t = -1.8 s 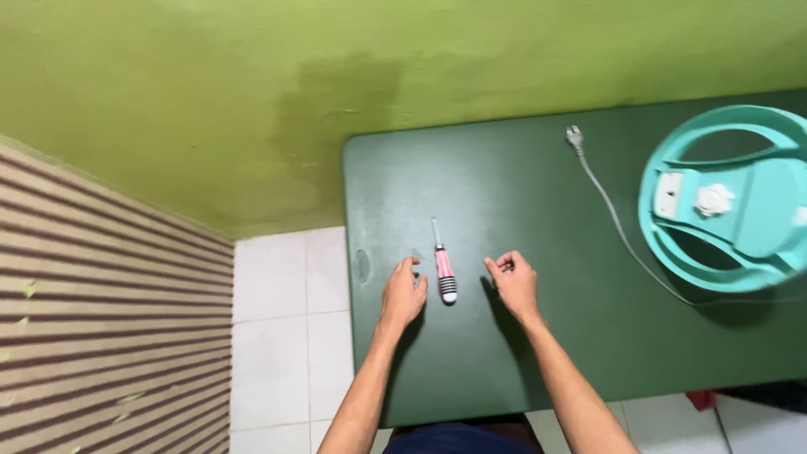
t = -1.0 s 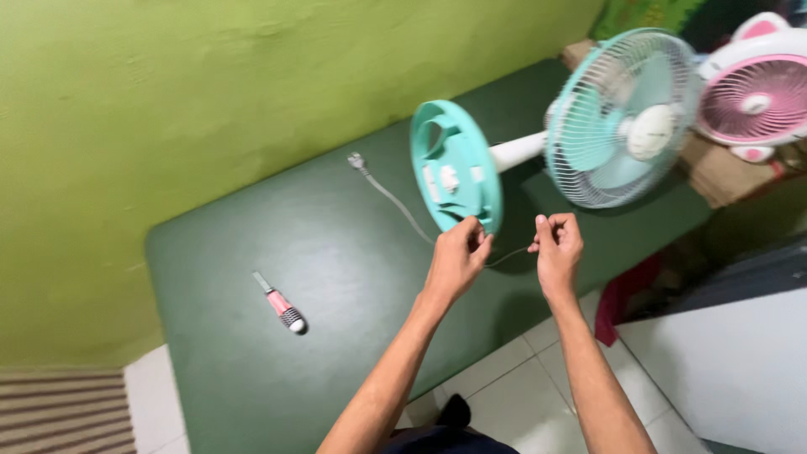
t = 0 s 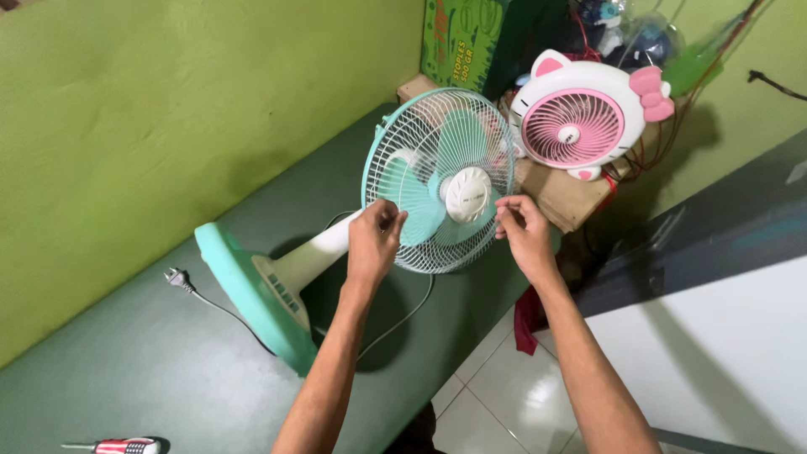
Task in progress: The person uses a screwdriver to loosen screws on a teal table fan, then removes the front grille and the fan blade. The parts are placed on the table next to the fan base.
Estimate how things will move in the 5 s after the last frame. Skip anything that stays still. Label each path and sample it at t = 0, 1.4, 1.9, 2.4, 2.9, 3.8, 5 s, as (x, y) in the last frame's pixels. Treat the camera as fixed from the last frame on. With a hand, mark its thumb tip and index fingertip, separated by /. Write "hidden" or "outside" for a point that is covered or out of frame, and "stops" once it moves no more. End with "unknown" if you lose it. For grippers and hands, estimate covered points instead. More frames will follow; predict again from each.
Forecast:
white wire front fan grille: (451, 185) (463, 159) (463, 161) (465, 151) (460, 147) (440, 141) outside
left hand: (406, 213)/(394, 215) (389, 95)/(381, 93) (388, 97)/(381, 97) (384, 87)/(374, 77) (386, 120)/(382, 123) (393, 207)/(345, 204) outside
right hand: (501, 209)/(499, 204) (454, 70)/(453, 57) (448, 91)/(455, 69) (452, 90)/(462, 65) (477, 67)/(482, 35) (522, 87)/(518, 72) outside/(107, 426)

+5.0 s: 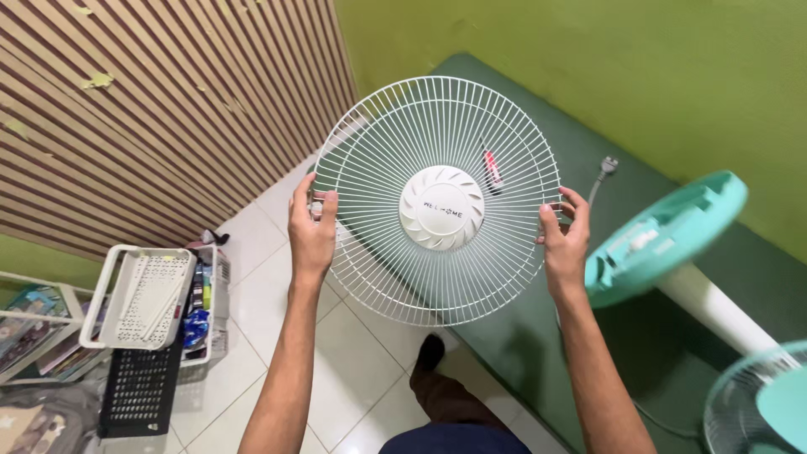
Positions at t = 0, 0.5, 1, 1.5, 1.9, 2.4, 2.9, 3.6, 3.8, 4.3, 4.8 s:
white wire front fan grille: (440, 203) (397, 93) (388, 81) (383, 85) (382, 91) (396, 104) (396, 101) (695, 217) stops
left hand: (332, 192)/(312, 174) (331, 101)/(317, 89) (333, 79)/(329, 74) (350, 88)/(340, 77) (352, 95)/(342, 83) (364, 96)/(355, 83) (367, 93)/(357, 81) (420, 83)/(420, 54) (460, 100)/(471, 73) (618, 262)/(642, 246) outside/(755, 450)
right hand: (544, 206)/(561, 189) (480, 136)/(498, 130) (458, 130)/(484, 125) (436, 131)/(472, 126) (432, 135)/(467, 134) (440, 139)/(477, 139) (441, 132)/(477, 136) (485, 141)/(494, 138) (523, 164)/(528, 160) (710, 383)/(705, 363) outside

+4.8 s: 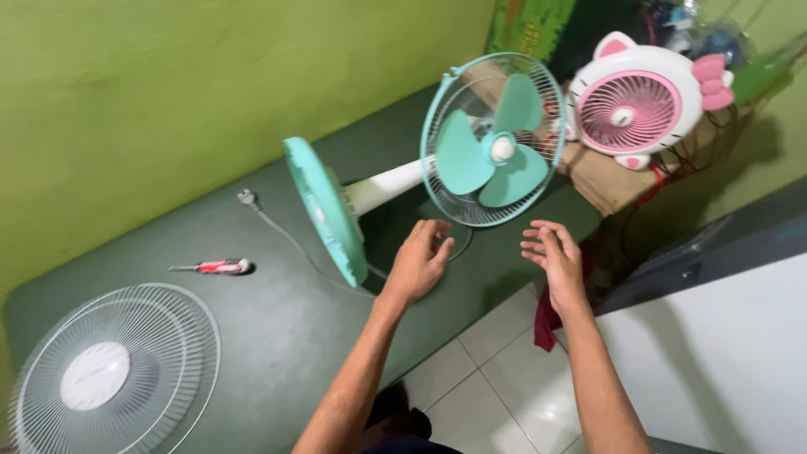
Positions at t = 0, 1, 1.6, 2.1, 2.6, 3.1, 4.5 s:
teal plastic grille ring: (493, 140) (493, 140) (491, 159) (487, 159) (490, 165) (492, 177) (212, 419)
left hand: (451, 241)/(447, 227) (470, 94)/(463, 92) (472, 73)/(459, 70) (470, 73)/(456, 73) (474, 75)/(464, 73) (479, 86)/(465, 84) outside
right hand: (545, 230)/(534, 225) (573, 109)/(563, 109) (552, 42)/(550, 33) (524, 46)/(521, 40) (527, 55)/(524, 42) (530, 69)/(524, 62) (289, 309)/(275, 283)

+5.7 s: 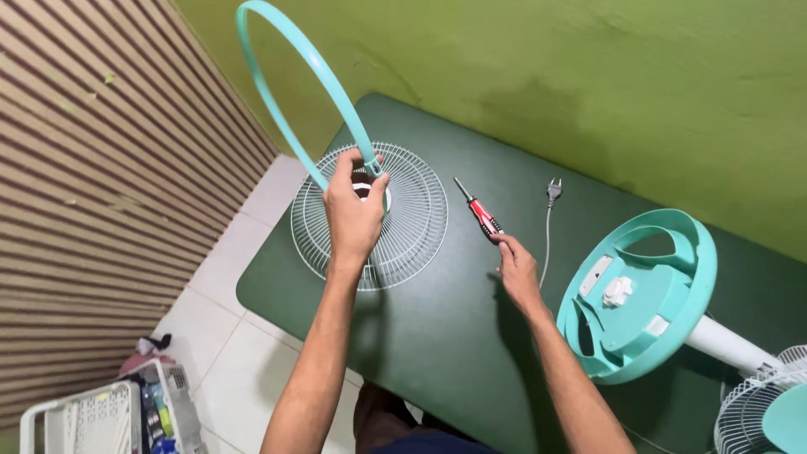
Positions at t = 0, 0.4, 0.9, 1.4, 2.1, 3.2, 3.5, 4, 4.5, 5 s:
teal plastic grille ring: (310, 98) (309, 61) (307, 47) (292, 49) (338, 87) (392, 124) (409, 130) (436, 146) (462, 159) (463, 163)
stars-and-stripes screwdriver: (480, 212) (480, 220) (489, 227) (491, 188) (432, 191) (472, 220) (495, 227) (520, 234) (537, 240) (540, 251)
left hand: (386, 175)/(373, 158) (380, 150)/(370, 133) (369, 140)/(362, 120) (359, 118)/(351, 92) (355, 114)/(352, 88) (396, 150)/(394, 133) (418, 167)/(414, 148) (445, 185)/(438, 162) (463, 193)/(455, 170) (468, 205)/(462, 183)
right hand: (502, 245)/(493, 239) (490, 235)/(505, 216) (487, 243)/(498, 222) (470, 189)/(478, 186) (412, 189)/(424, 171) (506, 228)/(496, 222) (537, 241)/(537, 232) (568, 253)/(573, 236) (582, 262)/(594, 240) (600, 266)/(594, 260)

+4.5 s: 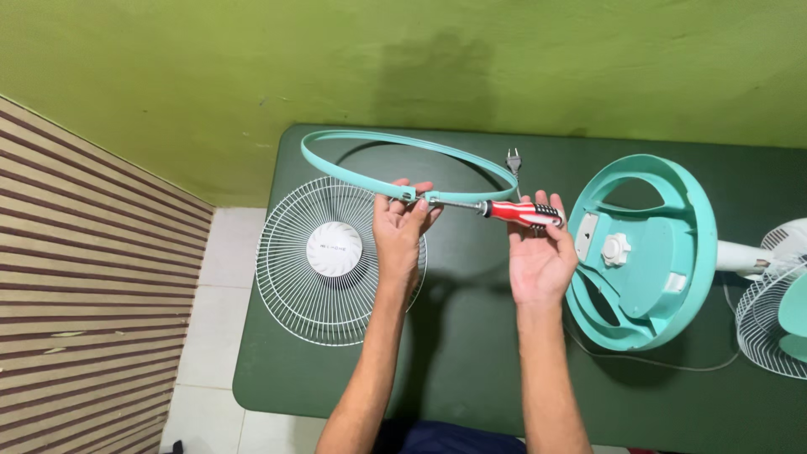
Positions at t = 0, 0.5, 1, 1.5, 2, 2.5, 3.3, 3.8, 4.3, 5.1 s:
teal plastic grille ring: (409, 166) (411, 169) (412, 167) (417, 171) (425, 176) (429, 179) (424, 181) (422, 181) (422, 186) (406, 193)
stars-and-stripes screwdriver: (504, 211) (510, 219) (507, 219) (510, 218) (523, 220) (521, 219) (521, 223) (520, 222) (517, 222) (503, 223)
left hand: (422, 200)/(405, 179) (432, 209)/(416, 188) (431, 209)/(415, 190) (435, 212)/(411, 185) (444, 219)/(420, 190) (443, 225)/(417, 194) (444, 222)/(415, 192) (443, 222)/(415, 191) (440, 229)/(416, 203) (424, 231)/(402, 206)
right hand: (555, 222)/(557, 195) (572, 218)/(564, 213) (576, 219)/(562, 225) (565, 228)/(567, 202) (575, 222)/(575, 209) (575, 223)/(578, 204) (583, 231)/(582, 209) (577, 225)/(584, 208) (572, 225)/(583, 204) (560, 229)/(562, 206)

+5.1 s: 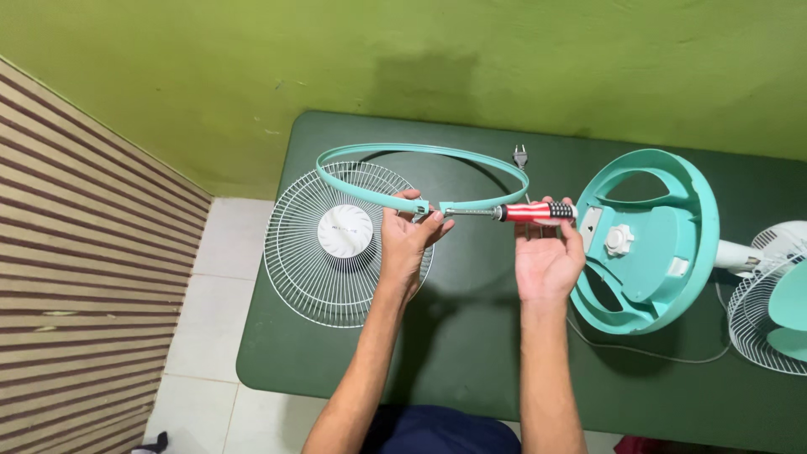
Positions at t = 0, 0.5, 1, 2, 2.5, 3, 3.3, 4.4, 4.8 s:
teal plastic grille ring: (422, 178) (397, 170) (384, 163) stops
stars-and-stripes screwdriver: (514, 213) (486, 218) (475, 213) (467, 209) stops
left hand: (439, 216)/(417, 192) (408, 214)/(392, 191) (391, 211)/(376, 187) stops
right hand: (571, 221)/(573, 199) (547, 226)/(545, 206) (533, 214)/(541, 197) (528, 210)/(526, 195) (533, 208)/(533, 191) (530, 210)/(527, 190) (520, 209)/(520, 188) (524, 208)/(525, 192) (524, 209)/(528, 189)

